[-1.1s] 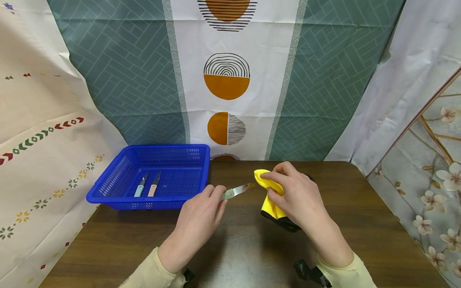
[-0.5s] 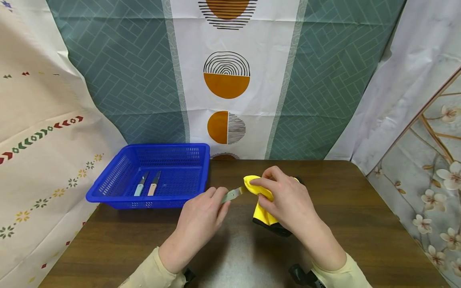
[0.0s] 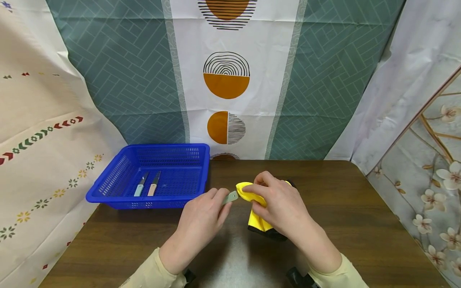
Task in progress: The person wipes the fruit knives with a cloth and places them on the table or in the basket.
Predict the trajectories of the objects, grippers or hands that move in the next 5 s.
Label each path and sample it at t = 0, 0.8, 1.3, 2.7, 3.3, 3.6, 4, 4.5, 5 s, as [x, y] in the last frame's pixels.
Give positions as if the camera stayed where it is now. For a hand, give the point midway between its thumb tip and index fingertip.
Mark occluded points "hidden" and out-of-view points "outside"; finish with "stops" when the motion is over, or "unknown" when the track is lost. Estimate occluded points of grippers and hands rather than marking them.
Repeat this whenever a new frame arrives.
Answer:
yellow cloth with black edging: [261, 210] [259, 212] [263, 208] [272, 204] [276, 203] [271, 203] [261, 208] [258, 211] [257, 212]
right hand: [247, 198] [246, 199] [251, 195] [264, 187] [269, 184] [262, 186] [249, 194] [246, 199] [245, 200]

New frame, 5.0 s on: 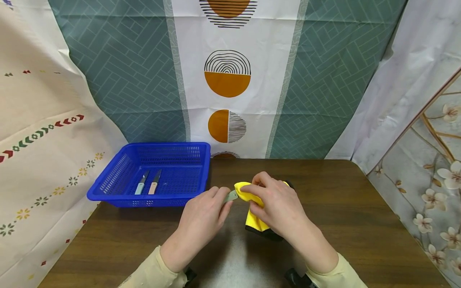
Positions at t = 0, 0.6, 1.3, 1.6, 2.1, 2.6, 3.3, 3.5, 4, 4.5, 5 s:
green-handled fruit knife: [233, 195] [234, 193] [234, 193] [234, 193] [233, 193] [233, 192] [231, 190] [229, 189] [223, 186] [213, 182] [196, 175]
yellow cloth with black edging: [258, 210] [262, 207] [266, 205] [269, 203] [271, 202] [274, 201] [277, 199] [277, 198] [279, 200] [281, 202] [286, 206]
right hand: [246, 198] [250, 194] [257, 189] [260, 187] [263, 185] [267, 183] [271, 180] [271, 179] [272, 181] [274, 186] [276, 190]

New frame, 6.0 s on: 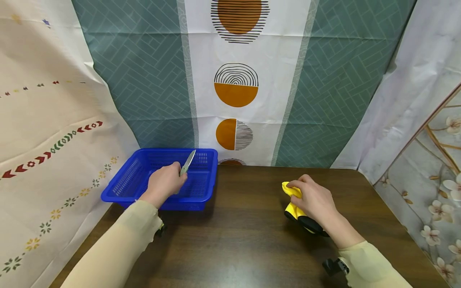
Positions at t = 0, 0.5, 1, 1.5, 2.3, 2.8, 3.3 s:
green-handled fruit knife: [185, 168] [184, 174] [185, 180] [184, 186] stops
left hand: [179, 176] [179, 183] [177, 189] [177, 194] [178, 197] [180, 190] [183, 176]

